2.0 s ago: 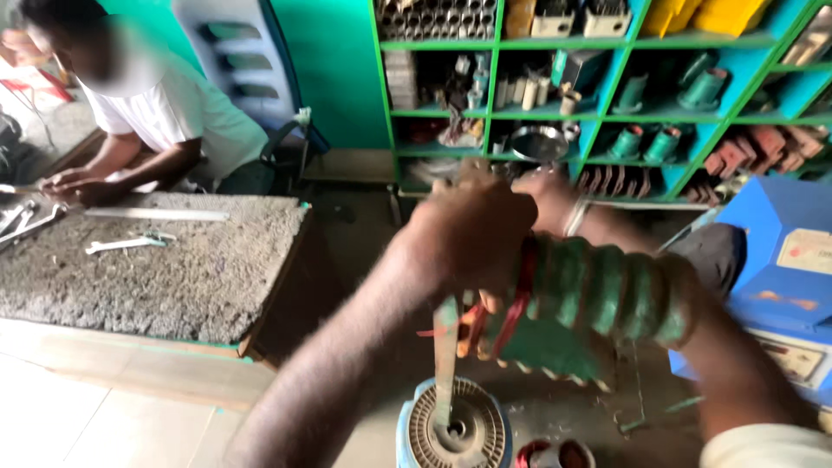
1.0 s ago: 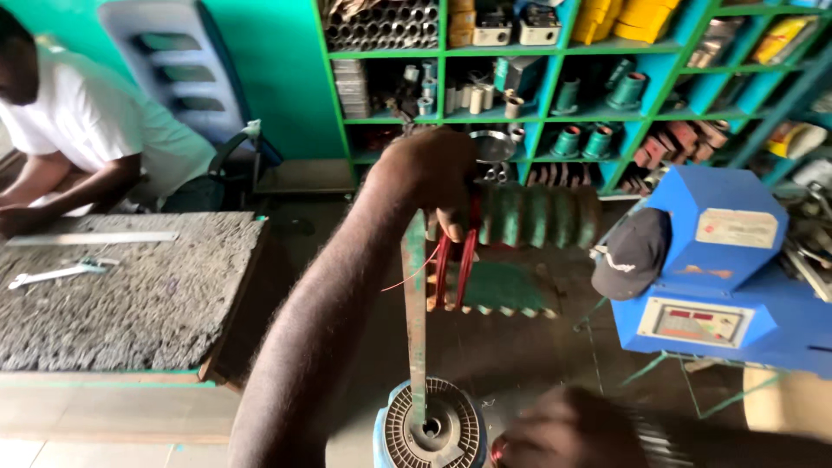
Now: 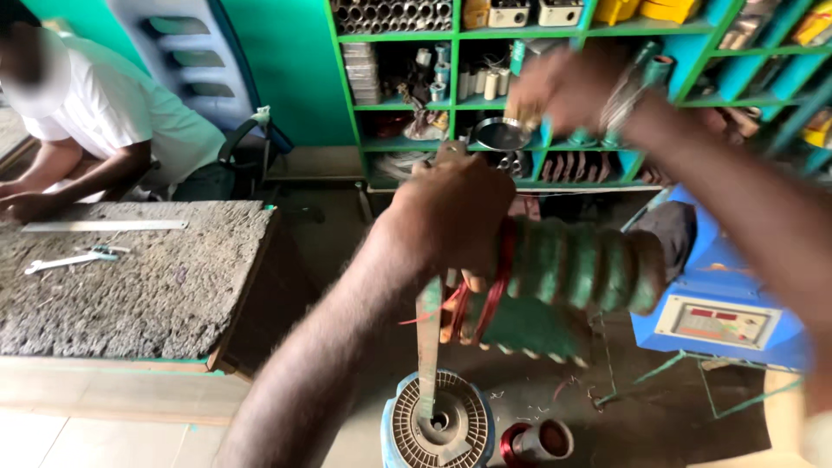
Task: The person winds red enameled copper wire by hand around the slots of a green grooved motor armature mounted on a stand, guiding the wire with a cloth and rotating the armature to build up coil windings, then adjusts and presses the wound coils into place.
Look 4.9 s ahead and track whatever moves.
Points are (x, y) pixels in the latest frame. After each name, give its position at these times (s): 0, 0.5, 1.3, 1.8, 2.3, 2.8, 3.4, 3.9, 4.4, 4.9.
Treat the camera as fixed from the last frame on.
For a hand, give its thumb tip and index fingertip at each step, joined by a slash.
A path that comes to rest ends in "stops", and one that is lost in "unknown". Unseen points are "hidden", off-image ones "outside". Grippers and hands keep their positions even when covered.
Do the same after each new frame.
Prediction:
green grooved winding form on a metal bar: (546, 286) (523, 255) (512, 251) (501, 234) (529, 260) (525, 256) (526, 250) (521, 238) (515, 244) (529, 266)
tan cloth: (523, 114) outside (604, 337) outside (516, 279) (533, 74) (585, 306) outside (463, 364) (480, 300)
red enameled copper wire: (497, 286) (477, 262) (469, 260) (459, 249) (489, 276) (511, 134) (632, 376) (481, 291) (465, 318) (537, 358)
left hand: (469, 277)/(480, 219) (459, 251)/(486, 207) (440, 251)/(491, 186) (442, 235)/(496, 178) (459, 273)/(481, 205) (474, 249)/(479, 206) (511, 210)/(498, 171) (489, 214)/(491, 183) (478, 228)/(482, 181) (492, 258)/(496, 196)
right hand: (543, 133)/(516, 127) (613, 450)/(605, 427) (645, 264)/(601, 254) (531, 446)/(502, 439) (488, 275)/(482, 273) (564, 125)/(553, 110) (611, 245)/(599, 232) (529, 455)/(529, 441) (480, 353)/(469, 350) (496, 207)/(487, 201)

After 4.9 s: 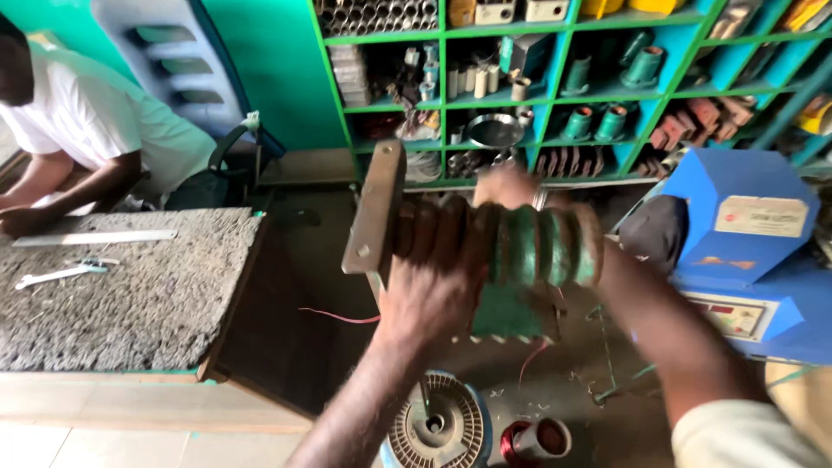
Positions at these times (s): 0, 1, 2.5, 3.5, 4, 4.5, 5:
green grooved winding form on a metal bar: (514, 266) (500, 260) (514, 279) (482, 194) (497, 225) (517, 292) (505, 267)
tan cloth: (472, 300) (499, 188) hidden (524, 451) (461, 411) (479, 270) (504, 89)
red enameled copper wire: (530, 358) (455, 280) (482, 281) (452, 244) (462, 283) (485, 288) (472, 273)
left hand: (478, 260)/(478, 197) (465, 246)/(467, 191) (480, 262)/(475, 205) (454, 174)/(448, 139) (469, 215)/(466, 169) (480, 277)/(478, 215) (466, 240)/(463, 171)
right hand: (485, 206)/(475, 201) (503, 208)/(497, 197) (473, 212)/(469, 214) (572, 398)/(560, 391) (495, 400)/(493, 393) (485, 228)/(486, 228) (501, 122)/(504, 118)

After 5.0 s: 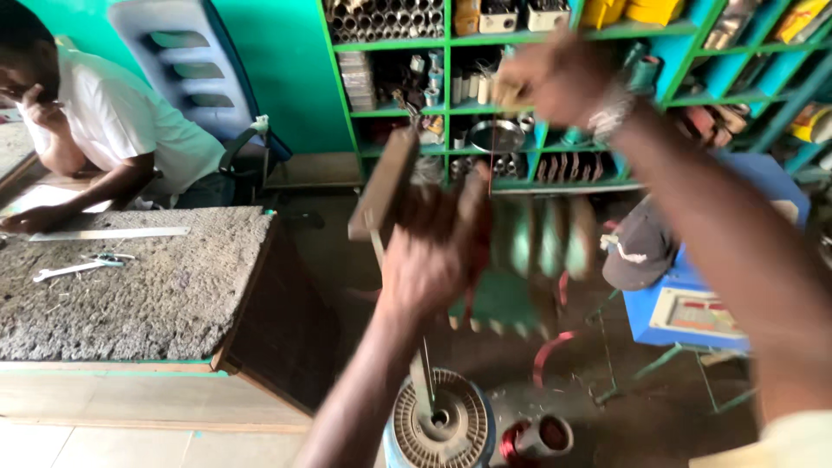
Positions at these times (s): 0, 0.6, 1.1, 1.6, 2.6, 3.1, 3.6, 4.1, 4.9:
green grooved winding form on a metal bar: (511, 257) (512, 252) (487, 191) (485, 214) (521, 262) (514, 234) (499, 214) (516, 256) (504, 223)
tan cloth: (510, 91) (540, 77) outside (456, 396) (525, 81) (534, 276) (503, 464) (465, 337) (502, 445)
red enameled copper wire: (478, 266) (487, 255) (462, 223) (456, 252) (491, 264) (490, 248) (471, 249) (488, 266) (473, 257)
left hand: (474, 233)/(472, 166) (484, 230)/(478, 162) (464, 180)/(457, 134) (458, 205)/(455, 159) (491, 246)/(481, 186) (490, 213)/(483, 160) (479, 204)/(468, 155) (484, 235)/(483, 187) (484, 206)/(476, 163)
right hand: (507, 122)/(509, 119) (548, 140)/(547, 131) (565, 406)/(555, 394) (481, 384)/(465, 371) (525, 121)/(521, 115) (569, 247)/(559, 239) (534, 434)/(521, 425) (489, 320)/(481, 312) (532, 424)/(510, 406)

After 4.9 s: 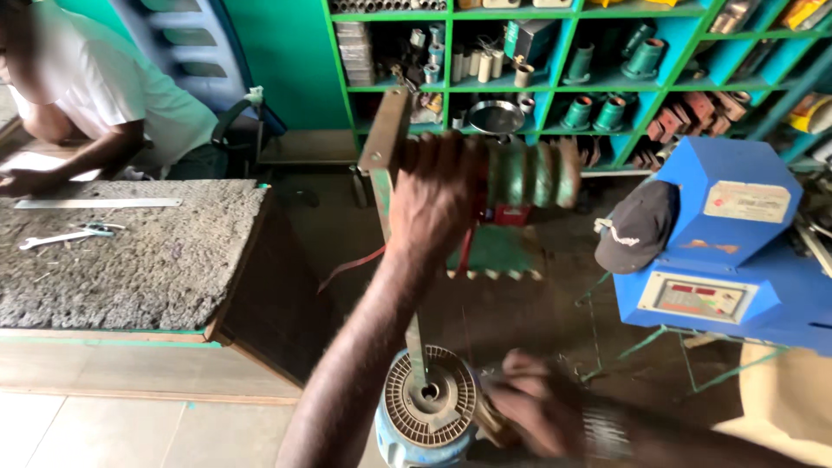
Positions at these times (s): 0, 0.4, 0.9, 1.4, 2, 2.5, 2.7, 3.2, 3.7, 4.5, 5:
green grooved winding form on a metal bar: (502, 202) (525, 250) (515, 224) (513, 189) (495, 190) (504, 219) (489, 182) (501, 237) (499, 249) (472, 202) (478, 206)
tan cloth: (491, 419) (509, 297) (546, 37) (550, 440) (499, 439) (453, 314) hidden hidden hidden (617, 289) (589, 339)
red enameled copper wire: (469, 237) (493, 261) (489, 228) (480, 223) (464, 225) (476, 243) (462, 226) (485, 239) (466, 285) (433, 255) (409, 268)
left hand: (482, 184)/(476, 140) (491, 235)/(489, 178) (484, 202)/(475, 138) (488, 169)/(488, 132) (470, 172)/(465, 127) (476, 202)/(475, 147) (467, 165)/(465, 125) (480, 229)/(477, 174) (513, 270)/(488, 190) (501, 216)/(448, 145) (502, 220)/(441, 153)
right hand: (521, 399)/(500, 382) (502, 194)/(483, 195) (556, 88)/(540, 75) (585, 396)/(571, 378) (511, 403)/(499, 396) (466, 312)/(458, 303) (528, 393)/(512, 381) (492, 211)/(484, 202) (532, 190)/(523, 180) (639, 264)/(616, 243) (570, 330)/(556, 309)

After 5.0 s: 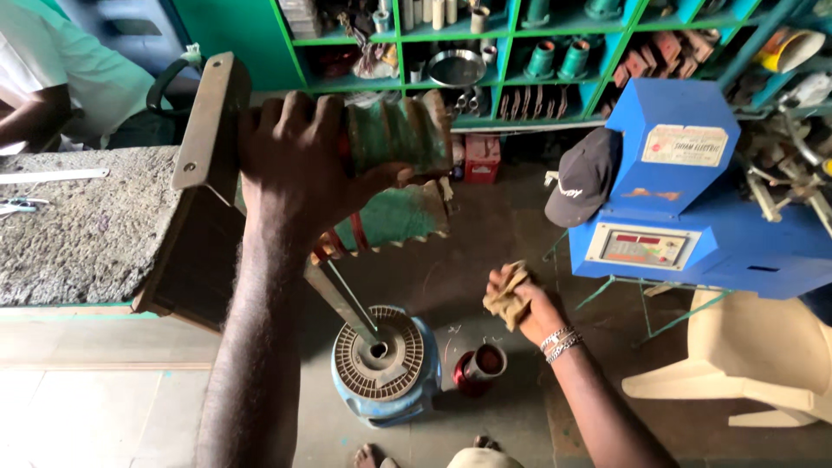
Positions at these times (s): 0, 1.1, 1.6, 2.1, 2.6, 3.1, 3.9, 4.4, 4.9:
green grooved winding form on a metal bar: (383, 162) (400, 166) (415, 179) (407, 194) (416, 167) (411, 174) (396, 172) (374, 180) (367, 177)
tan cloth: (508, 294) hidden (308, 273) stops
red enameled copper wire: (358, 231) (388, 228) (394, 229) (376, 222) (372, 227) (371, 228) (370, 225) (354, 205) (354, 193)
left hand: (410, 177)/(338, 106) (439, 179)/(368, 105) (434, 194)/(376, 122) (377, 106)/(357, 92) (389, 93)/(366, 62) (383, 103)/(369, 75) (357, 90)/(350, 99) (326, 82)/(330, 64) (306, 80)/(323, 31)
right hand: (519, 286)/(507, 267) (373, 266)/(394, 226) (425, 148)/(434, 119) outside outside outside (377, 43)/outside (344, 161)/(364, 120) (342, 152)/(338, 88)

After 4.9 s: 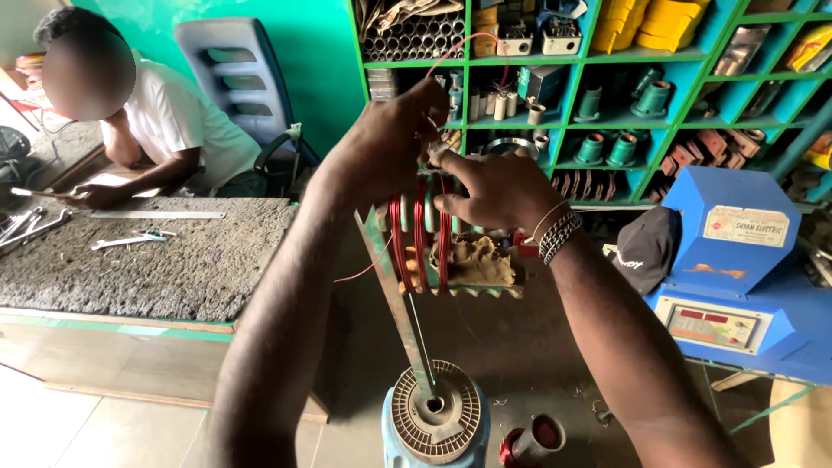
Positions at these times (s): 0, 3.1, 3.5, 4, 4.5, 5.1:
green grooved winding form on a metal bar: (455, 227) (467, 220) stops
right hand: (438, 205)/(439, 157) (454, 176)/(474, 171) (454, 182)/(476, 164) (452, 182)/(471, 173) (459, 173)/(478, 171) (453, 173)/(474, 171)

